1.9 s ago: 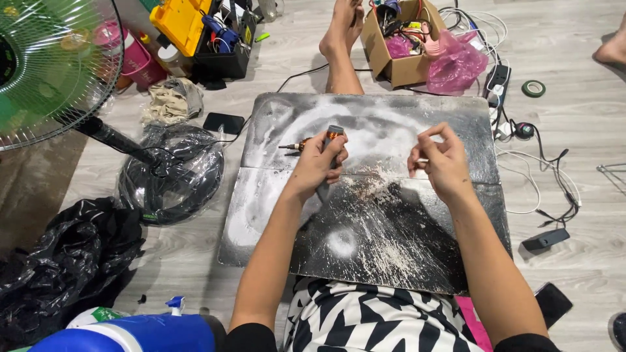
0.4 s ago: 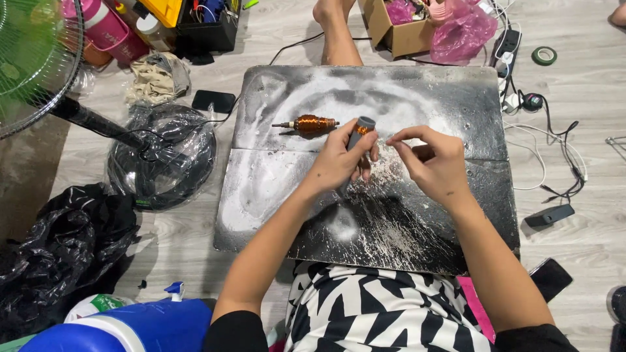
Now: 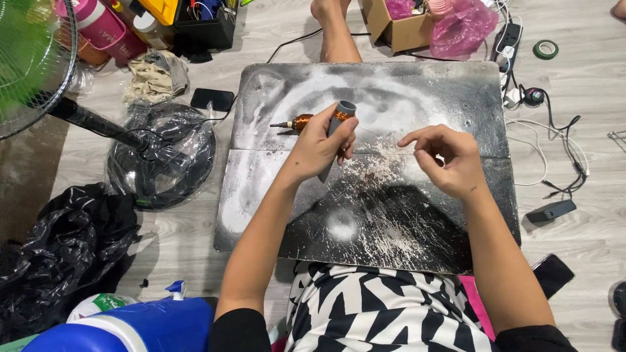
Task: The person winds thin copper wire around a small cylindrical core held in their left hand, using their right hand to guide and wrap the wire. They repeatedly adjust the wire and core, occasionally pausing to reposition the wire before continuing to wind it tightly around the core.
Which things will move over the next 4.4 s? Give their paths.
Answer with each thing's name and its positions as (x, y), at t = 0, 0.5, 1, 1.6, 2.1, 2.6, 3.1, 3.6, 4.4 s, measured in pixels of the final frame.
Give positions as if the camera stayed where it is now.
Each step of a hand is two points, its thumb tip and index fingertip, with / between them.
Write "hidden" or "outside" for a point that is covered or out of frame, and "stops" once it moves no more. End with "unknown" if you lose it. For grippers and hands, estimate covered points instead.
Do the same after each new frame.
gray plastic pipe wound with copper wire: (335, 140) (338, 143) (360, 142) (363, 143) (371, 150) (375, 157) (374, 161) (380, 141) (397, 101)
left hand: (357, 120)/(359, 127) (361, 127)/(361, 136) (383, 133)/(382, 140) (386, 136)/(385, 140) (387, 148)/(382, 146) (388, 162)/(378, 157) (384, 173)/(378, 142) (369, 143)/(360, 125) (396, 145)/(379, 125)
right hand: (415, 151)/(414, 151) (414, 147)/(409, 149) (407, 146)/(406, 140) (405, 141)/(407, 137) (407, 134)/(422, 131) (385, 160)/(382, 137) (386, 163)/(382, 146) (408, 141)/(408, 125) (434, 115)/(435, 102)

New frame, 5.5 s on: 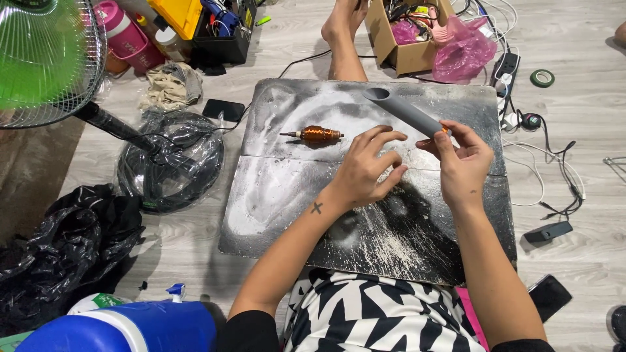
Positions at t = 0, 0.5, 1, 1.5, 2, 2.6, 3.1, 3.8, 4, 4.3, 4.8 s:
gray plastic pipe wound with copper wire: (408, 112) (407, 119) (405, 118) (407, 120) (416, 111) (426, 108) (443, 99) (422, 111) (416, 113) (418, 112) (412, 116)
left hand: (406, 168)/(398, 167) (397, 155)/(400, 166) (401, 149)/(399, 142) (409, 176)/(414, 157) (404, 178)/(414, 162) (409, 190)/(414, 190) (398, 196)/(402, 200) (392, 174)/(393, 177) (393, 165)/(390, 171) (393, 157)/(382, 162) (399, 161)/(384, 166)
right hand: (438, 133)/(440, 123) (439, 134)/(440, 121) (435, 135)/(436, 122) (440, 135)/(446, 119) (449, 130)/(454, 116) (457, 127)/(464, 116) (468, 122)/(476, 110) (452, 127)/(460, 116) (450, 127)/(456, 116) (453, 126)/(458, 116) (446, 129)/(452, 118)

